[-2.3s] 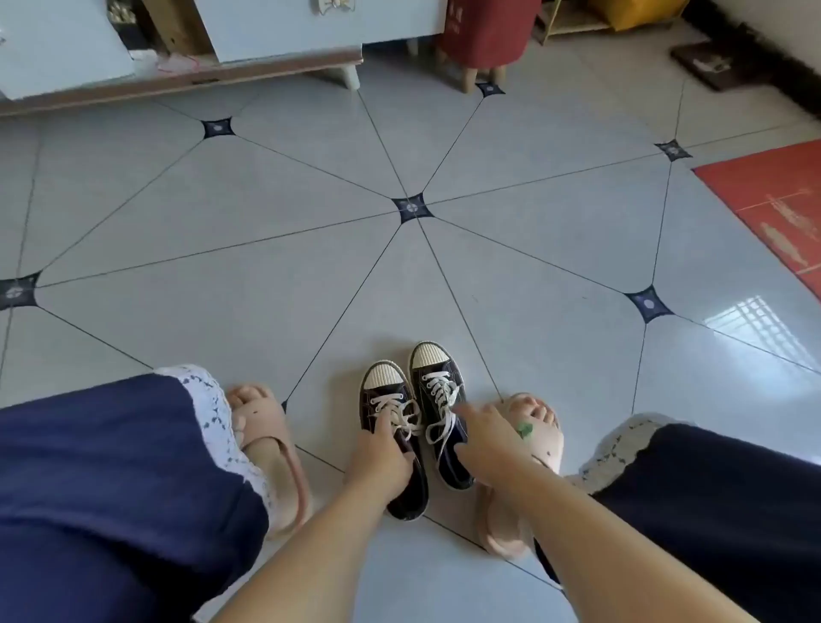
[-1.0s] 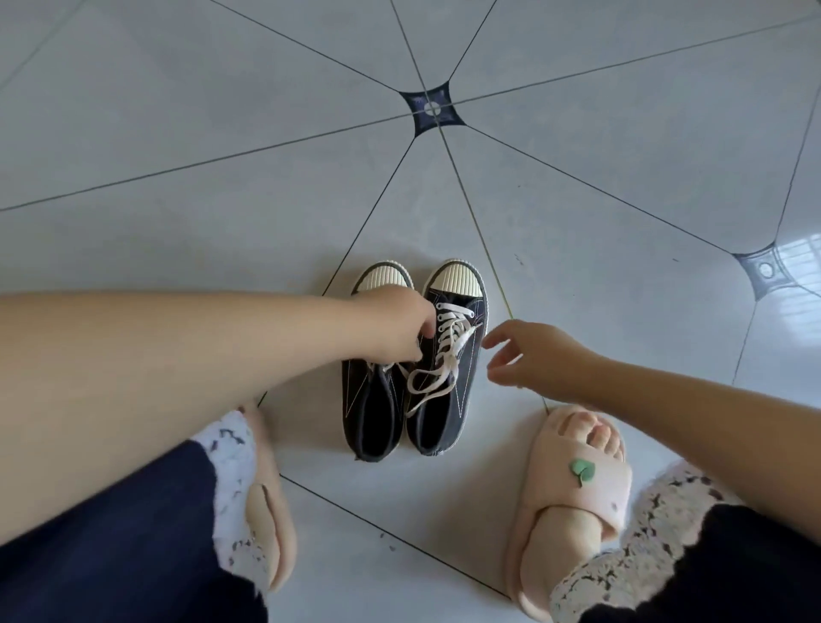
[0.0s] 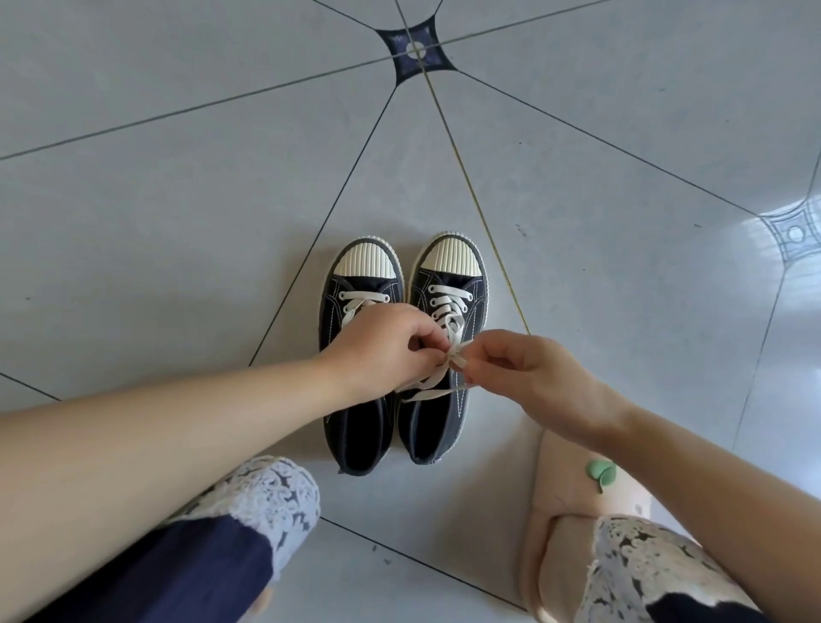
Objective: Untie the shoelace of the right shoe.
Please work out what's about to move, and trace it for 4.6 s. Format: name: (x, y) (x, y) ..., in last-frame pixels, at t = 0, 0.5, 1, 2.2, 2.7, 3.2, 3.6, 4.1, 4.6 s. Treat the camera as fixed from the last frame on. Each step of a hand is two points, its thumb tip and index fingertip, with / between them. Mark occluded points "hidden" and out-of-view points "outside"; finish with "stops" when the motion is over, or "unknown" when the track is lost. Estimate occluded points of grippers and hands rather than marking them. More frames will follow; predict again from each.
black canvas sneaker with white toe cap: (441, 344) (441, 344) (441, 344) (441, 344) (443, 340) (443, 338) (443, 336) (441, 338) (460, 341)
white shoelace: (449, 337) (474, 316) (480, 307) (451, 319) (448, 315) (449, 313) (449, 313) (447, 312) (474, 320)
left hand: (441, 355)/(449, 350) (429, 332)/(435, 346) (448, 359)/(453, 337) (442, 320)/(415, 283) (431, 344)/(432, 327) (459, 345)/(432, 331) (439, 338)/(431, 333) (438, 339)/(428, 336) (445, 338)/(442, 321)
right hand: (458, 361)/(456, 375) (725, 188)/(716, 214) (562, 217)/(538, 197) (553, 349)/(520, 327) (447, 337)/(453, 337) (440, 339)/(453, 335) (438, 338)/(453, 339) (450, 332)/(452, 332) (476, 329)/(483, 322)

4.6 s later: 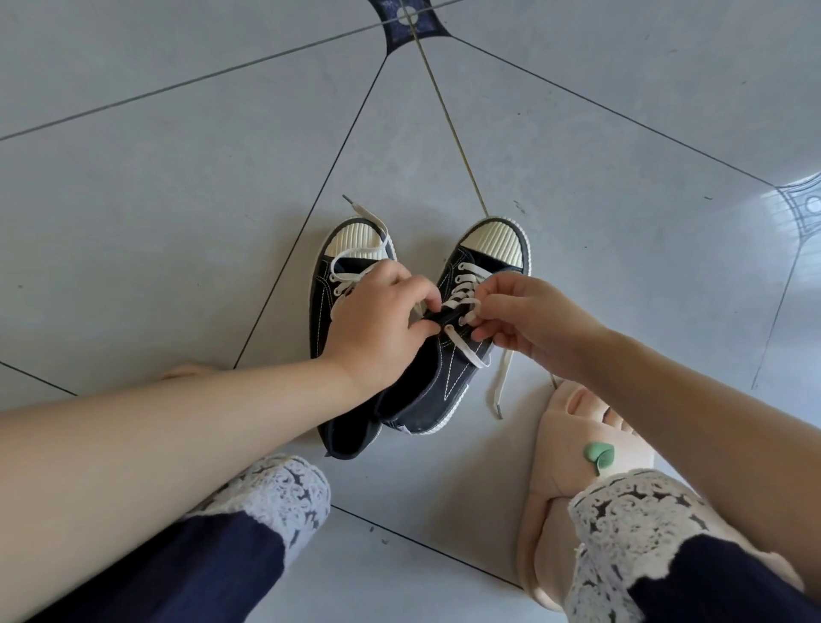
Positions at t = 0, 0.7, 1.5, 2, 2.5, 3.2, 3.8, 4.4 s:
black canvas sneaker with white toe cap: (454, 324) (477, 320) (472, 320) (474, 318) (473, 318) (479, 319) (475, 318) (459, 320)
white shoelace: (467, 302) (487, 305) (483, 306) (495, 314) (491, 312) (497, 315) (492, 311) (475, 304)
left hand: (437, 321)/(434, 303) (472, 352)/(462, 336) (451, 342)/(452, 340) (454, 342)/(454, 340) (454, 342)/(454, 335) (464, 340)/(459, 330) (437, 348)/(438, 344) (435, 348)/(426, 340)
right hand: (470, 311)/(476, 303) (508, 315)/(481, 316) (478, 329)/(481, 315) (544, 308)/(546, 297) (491, 323)/(499, 315) (528, 325)/(525, 317) (494, 335)/(496, 338) (523, 316)/(526, 293)

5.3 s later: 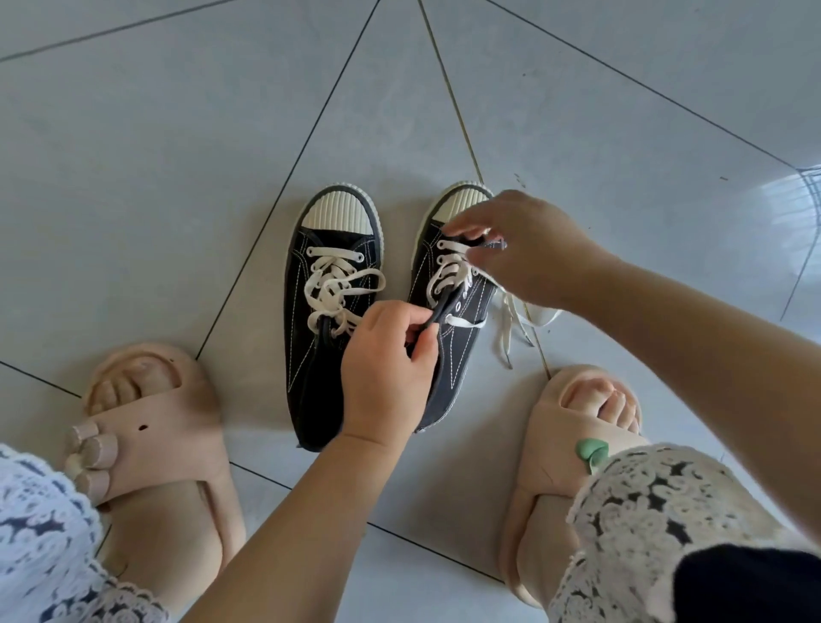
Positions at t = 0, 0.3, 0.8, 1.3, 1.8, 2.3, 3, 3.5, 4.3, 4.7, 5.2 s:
black canvas sneaker with white toe cap: (448, 298) (449, 300) (458, 292) (454, 301) (454, 305) (460, 296) (460, 297) (461, 296) (454, 304) (459, 309) (467, 313)
white shoelace: (455, 277) (463, 284) (485, 265) (469, 286) (482, 270) (480, 261) (480, 264) (474, 266) (470, 276) (474, 283) (486, 288)
left hand: (423, 324)/(419, 320) (438, 327)/(427, 314) (433, 326)/(428, 326) (460, 325)/(437, 319) (443, 332)/(431, 335) (442, 322)/(435, 325) (445, 319)/(438, 316) (460, 303)/(449, 288) (453, 321)/(440, 300) (451, 324)/(448, 305) (459, 330)/(459, 312)
right hand: (467, 243)/(435, 231) (435, 277)/(425, 282) (530, 189)/(525, 180) (436, 280)/(414, 277) (500, 220)/(489, 187) (489, 207)/(486, 202) (477, 207)/(477, 174) (468, 291)/(475, 288) (456, 310)/(471, 297) (479, 294)/(483, 288) (462, 325)/(480, 315)

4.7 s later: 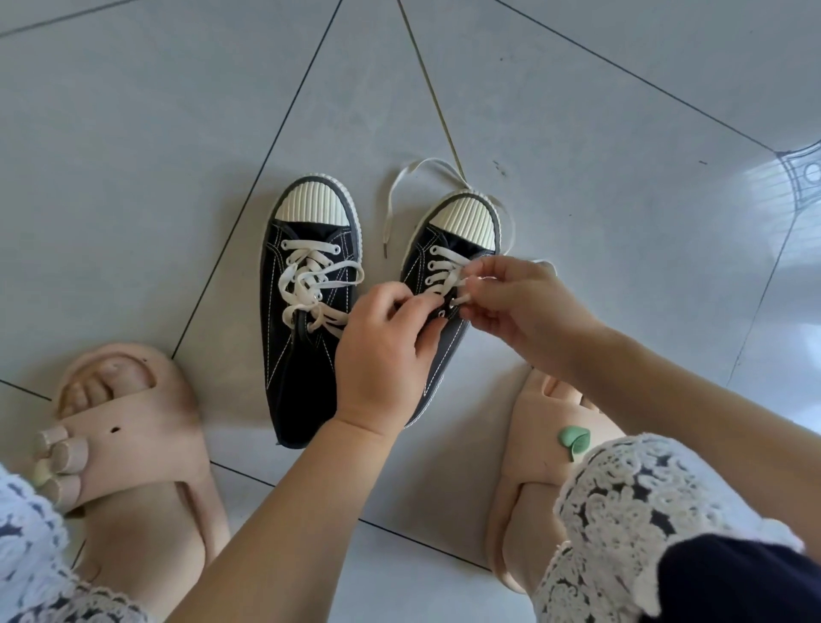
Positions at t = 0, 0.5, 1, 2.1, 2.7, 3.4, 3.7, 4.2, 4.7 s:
black canvas sneaker with white toe cap: (439, 299) (447, 304) (447, 304) (445, 304) (447, 304) (448, 301) (444, 302) (441, 305) (422, 293)
white shoelace: (453, 272) (466, 278) (481, 285) (478, 283) (494, 286) (497, 285) (459, 288) (447, 288) (448, 277)
left hand: (430, 315)/(427, 296) (439, 321)/(439, 303) (437, 320)/(436, 305) (437, 319)/(436, 304) (438, 320)/(439, 304) (438, 322)/(440, 303) (446, 309)/(424, 306) (431, 309)/(419, 328) (415, 299)/(401, 317)
right hand: (458, 284)/(462, 278) (442, 316)/(460, 305) (505, 264)/(496, 280) (483, 314)/(493, 256) (588, 265)/(595, 255) (609, 235)/(607, 230) (458, 255)/(440, 256) (440, 269)/(445, 281) (428, 238)/(412, 240)

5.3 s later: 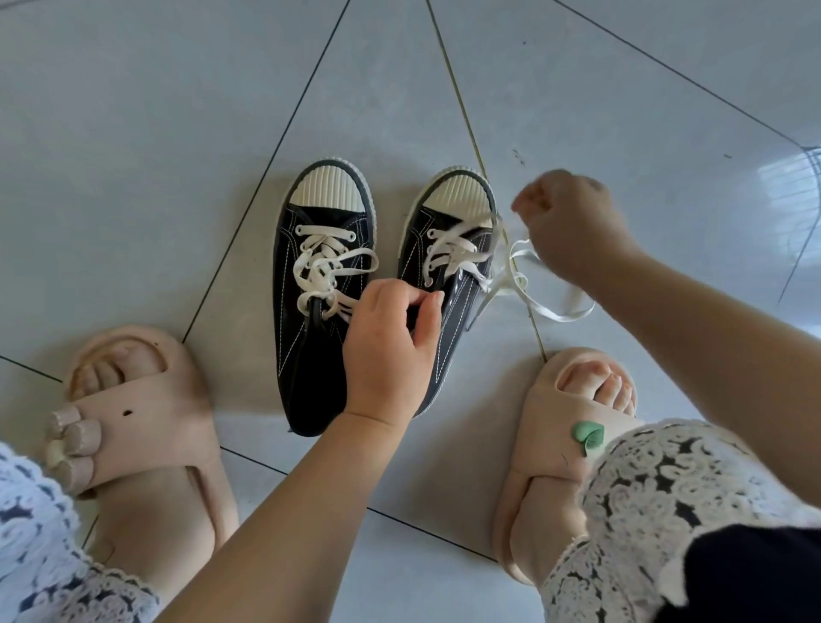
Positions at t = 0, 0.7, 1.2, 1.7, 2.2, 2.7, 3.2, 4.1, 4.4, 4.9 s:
black canvas sneaker with white toe cap: (439, 283) (442, 281) (440, 283) (443, 282) (446, 279) (447, 278) (445, 282) (451, 293) (466, 303) (469, 304)
white shoelace: (475, 257) (485, 248) (464, 251) (469, 250) (441, 255) (475, 245) (470, 246) (477, 264) (490, 277) (500, 276)
left hand: (428, 290)/(417, 307) (431, 294)/(420, 310) (429, 294)/(420, 312) (429, 294)/(419, 310) (441, 294)/(429, 313) (434, 293)/(423, 312) (475, 288)/(448, 277) (455, 307)/(445, 294) (462, 315)/(451, 303) (467, 313)/(453, 302)
right hand: (533, 207)/(521, 212) (591, 137)/(566, 144) (491, 185)/(467, 186) (522, 160)/(486, 159) (430, 235)/(424, 227) (461, 147)/(456, 153) (472, 275)/(460, 269) (476, 273)/(475, 280) (487, 278)/(491, 275) (483, 301)/(493, 304)

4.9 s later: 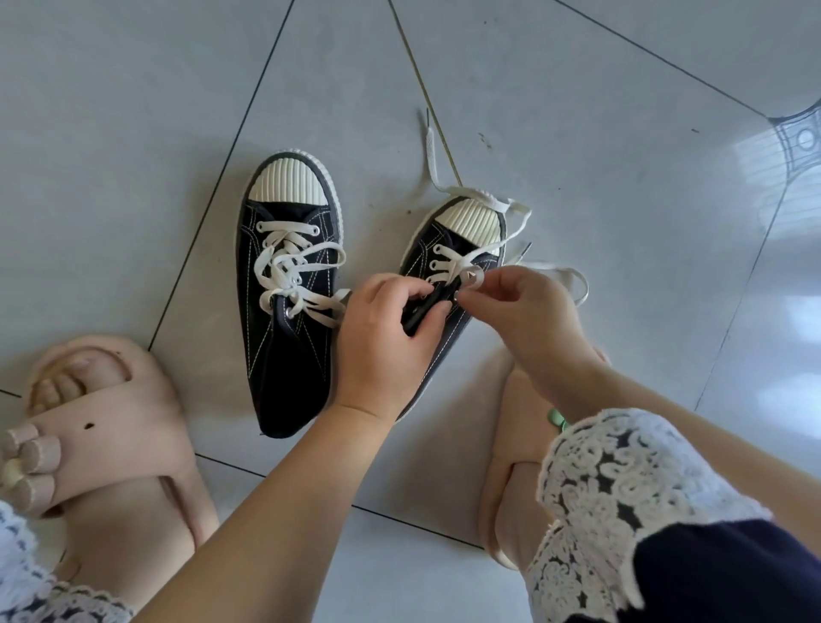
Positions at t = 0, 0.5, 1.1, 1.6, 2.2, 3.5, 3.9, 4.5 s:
black canvas sneaker with white toe cap: (440, 294) (436, 293) (442, 295) (441, 295) (428, 284) (429, 286) (429, 284) (421, 285)
white shoelace: (468, 263) (479, 269) (479, 274) (472, 270) (449, 258) (486, 269) (477, 264) (443, 263)
left hand: (438, 302)/(423, 292) (430, 296)/(418, 290) (434, 303)/(424, 296) (433, 301)/(422, 294) (420, 291)/(407, 287) (425, 292)/(411, 286) (430, 287)/(411, 281) (422, 287)/(412, 283)
right hand: (453, 290)/(463, 292) (505, 260)/(512, 244) (499, 269)/(499, 262) (479, 281)/(479, 277) (455, 295)/(456, 266) (567, 206)/(556, 204) (515, 284)/(511, 260) (423, 244)/(431, 259)

